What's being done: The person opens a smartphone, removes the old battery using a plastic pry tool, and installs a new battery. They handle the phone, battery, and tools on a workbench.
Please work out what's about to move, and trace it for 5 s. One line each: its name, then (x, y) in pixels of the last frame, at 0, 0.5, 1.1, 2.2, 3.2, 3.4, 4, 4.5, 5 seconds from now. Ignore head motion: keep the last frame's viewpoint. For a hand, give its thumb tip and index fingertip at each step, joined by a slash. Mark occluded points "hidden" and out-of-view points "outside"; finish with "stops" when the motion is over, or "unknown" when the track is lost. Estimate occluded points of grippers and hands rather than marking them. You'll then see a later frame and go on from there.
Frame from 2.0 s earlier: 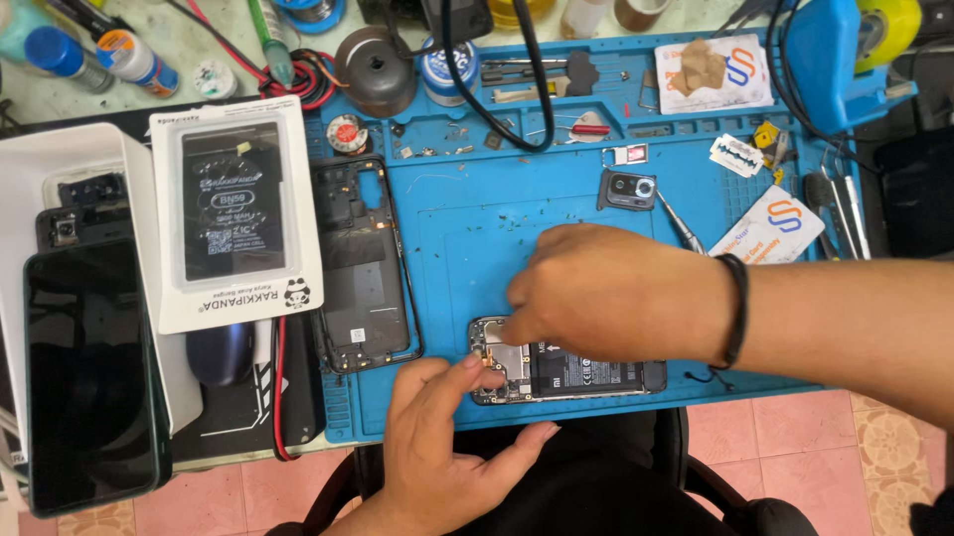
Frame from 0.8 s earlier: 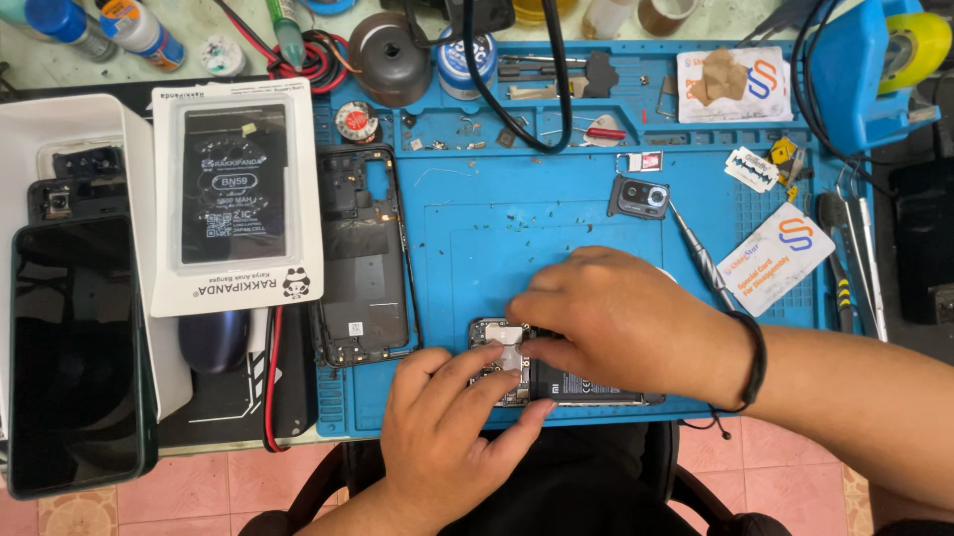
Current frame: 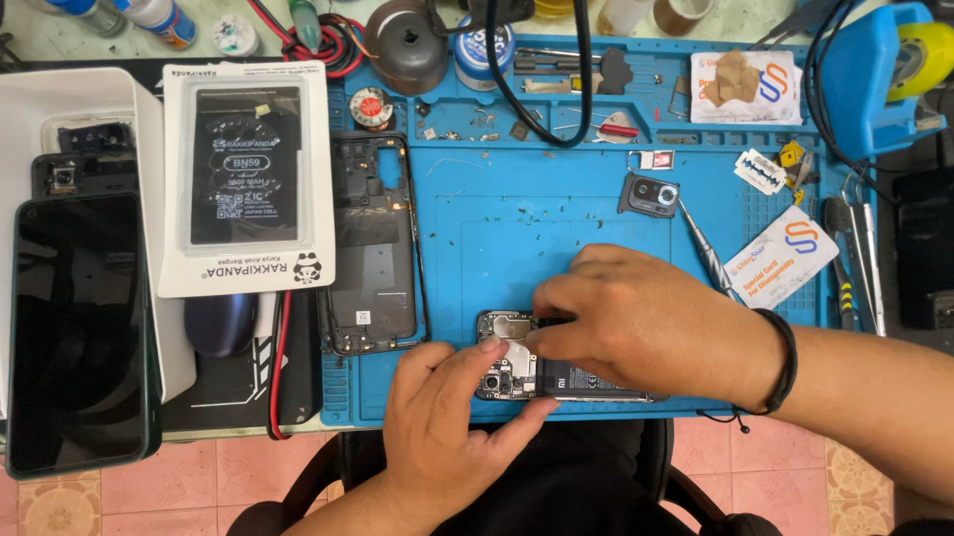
opened smartphone with exposed battery: (569, 372) (569, 372) (569, 372) (593, 360) (589, 356) (606, 306) (529, 250) (536, 272) (528, 287)
black flex ribbon cable: hidden hidden hidden (612, 339) (608, 346) (631, 316) (551, 274) (556, 276) (556, 283)
left hand: (547, 403)/(492, 341) (546, 405)/(485, 339) (545, 398)/(444, 324) (551, 402)/(475, 325) (521, 400)/(439, 332) (509, 372)/(382, 283) (517, 281)/(535, 243) (571, 324)/(565, 268) (561, 323)/(562, 293)
right hand: (568, 363)/(536, 354) (567, 352)/(512, 353) (546, 358)/(498, 346) (674, 403)/(694, 327) (611, 404)/(616, 309) (607, 378)/(652, 267) (609, 339)/(631, 269) (637, 319)/(665, 278) (639, 299)/(661, 286)

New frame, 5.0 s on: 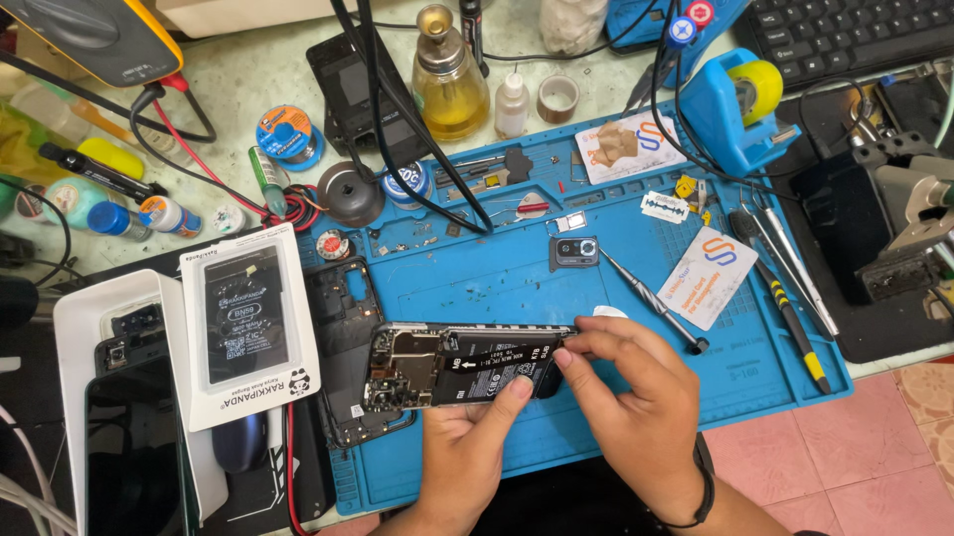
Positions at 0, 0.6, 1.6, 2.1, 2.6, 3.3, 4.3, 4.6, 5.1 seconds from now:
opened smartphone with exposed battery: (473, 366) (470, 372) (474, 358) (484, 365) (489, 365) (507, 400) (521, 411) stops
black flex ribbon cable: (510, 356) (506, 359) (592, 271) (542, 246) (535, 254) stops
left hand: (518, 389)/(514, 363) (522, 394)/(521, 370) (523, 387)/(517, 361) (526, 401)/(506, 359) (530, 404)/(516, 363) (501, 420)/(513, 371) (501, 439)/(531, 364) (504, 443)/(539, 370) (501, 447)/(517, 345)
right hand: (564, 353)/(576, 338) (558, 355)/(573, 337) (644, 318)/(651, 295) (587, 240)/(583, 234) (574, 334)/(562, 310) (550, 399)/(549, 368) (499, 398)/(503, 386) (504, 395)/(505, 380) (515, 402)/(510, 389)

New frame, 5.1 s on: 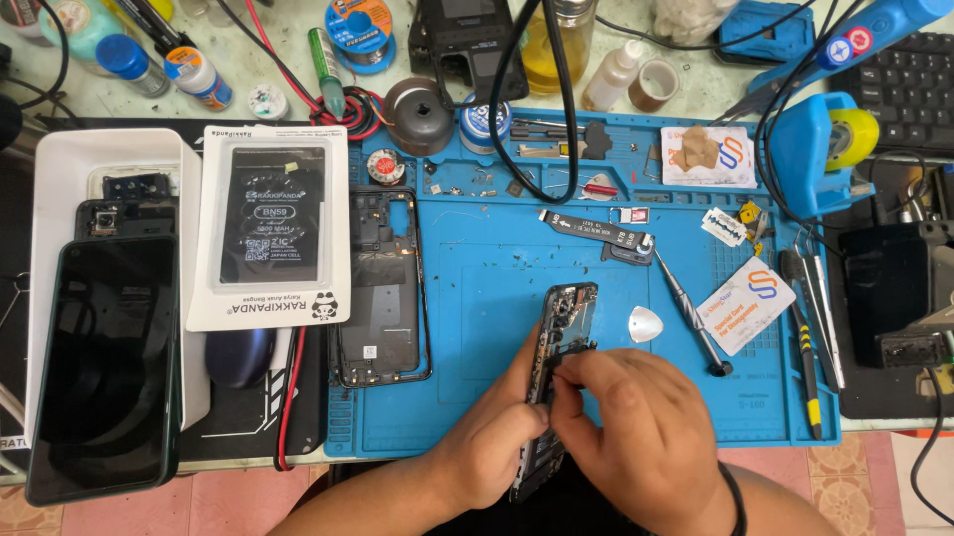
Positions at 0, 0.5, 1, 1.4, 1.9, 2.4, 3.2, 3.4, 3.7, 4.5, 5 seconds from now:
opened smartphone with exposed battery: (552, 387) (549, 390) (548, 387) (550, 386) (547, 385) (550, 388) (556, 395) (557, 396) (559, 396) (548, 334) (507, 346)
left hand: (535, 415)/(566, 316) (533, 410)/(586, 343) (531, 400)/(582, 331) (538, 407)/(570, 331) (529, 407)/(573, 334) (538, 410)/(575, 334) (552, 426)/(589, 324) (553, 421)/(592, 329) (552, 419)/(597, 342) (494, 395)/(529, 333) (473, 333)/(506, 270)
right hand: (564, 373)/(579, 360) (568, 372)/(597, 349) (559, 376)/(598, 339) (567, 356)/(587, 360) (553, 373)/(586, 341) (569, 355)/(595, 358) (597, 371)/(619, 355) (610, 363)/(630, 349) (627, 354)/(638, 344) (662, 346)/(641, 323) (570, 428)/(592, 375)

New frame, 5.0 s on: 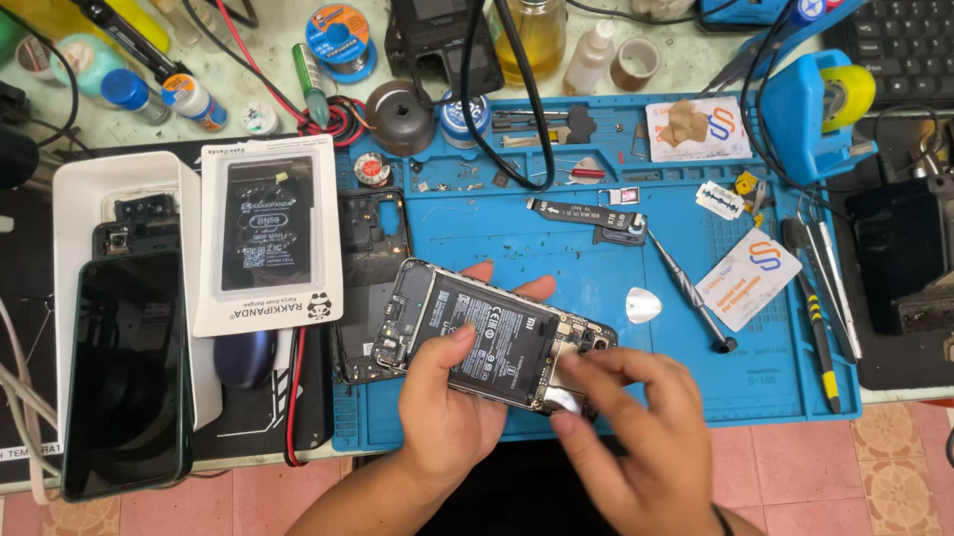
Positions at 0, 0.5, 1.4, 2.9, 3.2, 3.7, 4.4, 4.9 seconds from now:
opened smartphone with exposed battery: (495, 339) (490, 360) (493, 383) (527, 402) (518, 398) (538, 403) (510, 388) (516, 387)
left hand: (459, 328)/(491, 267) (482, 376)/(481, 288) (494, 403)/(483, 309) (549, 424)/(517, 334) (538, 420)/(504, 333) (563, 420)/(533, 339) (514, 413)/(503, 310) (530, 409)/(520, 320)
right hand: (562, 417)/(580, 364) (557, 409)/(574, 378) (554, 413)/(595, 362) (568, 398)/(615, 363) (565, 412)/(615, 363) (568, 399)/(615, 360) (587, 417)/(586, 413) (565, 411)/(579, 393)

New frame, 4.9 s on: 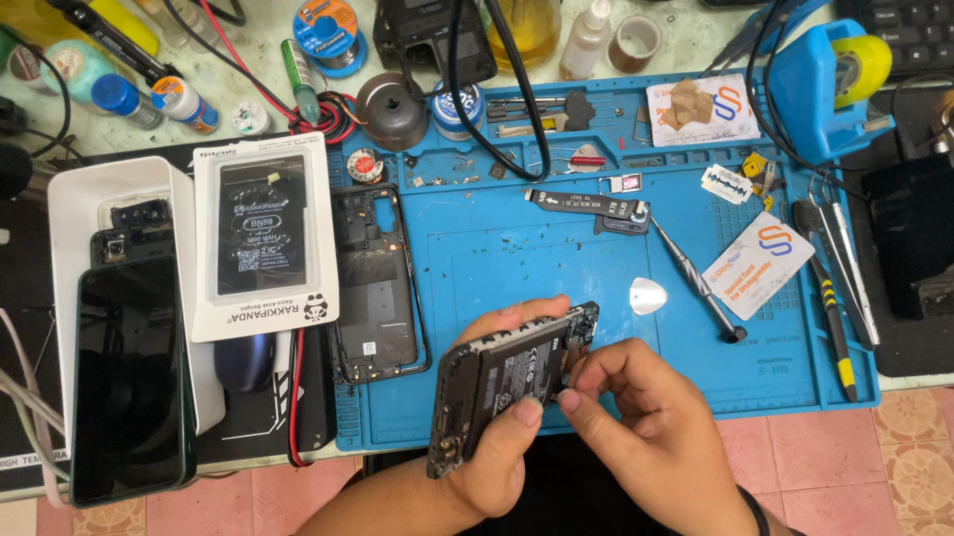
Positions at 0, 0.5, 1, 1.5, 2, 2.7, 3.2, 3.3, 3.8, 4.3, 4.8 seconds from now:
opened smartphone with exposed battery: (513, 383) (530, 396) (526, 380) (508, 352) (511, 351) (505, 362) (503, 360) (501, 363) (486, 350) (428, 356) (378, 359)
white stretchy battery adhesive strip: hidden hidden hidden (569, 395) (561, 424) (586, 433) (652, 437) (664, 434) (684, 357) (677, 345) (662, 337)
left hand: (528, 405)/(516, 313) (550, 421)/(536, 335) (534, 401)/(533, 316) (486, 364)/(504, 290) (480, 356)/(511, 289) (469, 356)/(503, 290) (468, 359)/(499, 288) (467, 361)/(497, 290) (448, 348)/(471, 279) (394, 364)/(406, 286) (336, 371)/(347, 283)
right hand: (569, 403)/(582, 385) (567, 408)/(578, 393) (575, 393)/(587, 399) (599, 403)/(607, 412) (588, 466)/(599, 458) (666, 475)/(675, 473) (809, 484)/(808, 495) (843, 469)/(835, 473) (901, 350)/(875, 360) outside/(943, 339) outside

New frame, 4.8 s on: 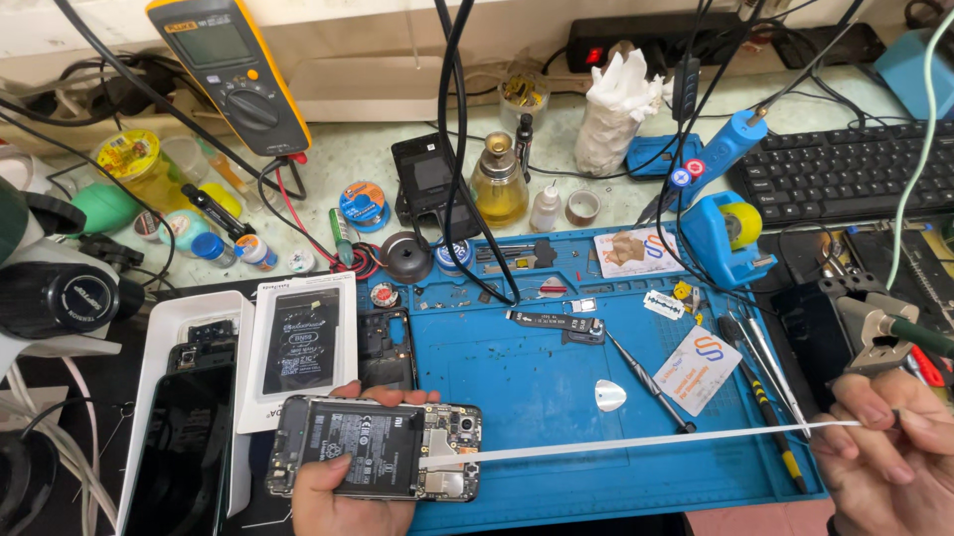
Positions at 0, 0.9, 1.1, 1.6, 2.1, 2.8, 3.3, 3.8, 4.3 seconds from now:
opened smartphone with exposed battery: (376, 448) (346, 455) (360, 451) (399, 449) (373, 431) (386, 434) (387, 437) (361, 432) (394, 437)
white stretchy battery adhesive strip: (634, 442) (619, 442) (601, 449) (494, 464) (538, 451) (631, 470) (663, 470) (657, 470) (650, 470)
left hand: (341, 455)/(357, 384) (303, 468)/(323, 388) (318, 466)/(341, 383) (366, 466)/(386, 382) (334, 444)/(352, 366) (345, 447)/(364, 369) (348, 450)/(369, 371) (322, 445)/(338, 367) (359, 451)/(387, 376)
right hand: (923, 420)/(912, 454) (932, 421)/(915, 448) (871, 438)/(873, 459) (531, 495)/(531, 442) (648, 462)/(657, 462) (776, 457)/(787, 469) (786, 449)/(799, 450) (783, 463)/(798, 448) (675, 481)/(673, 456)

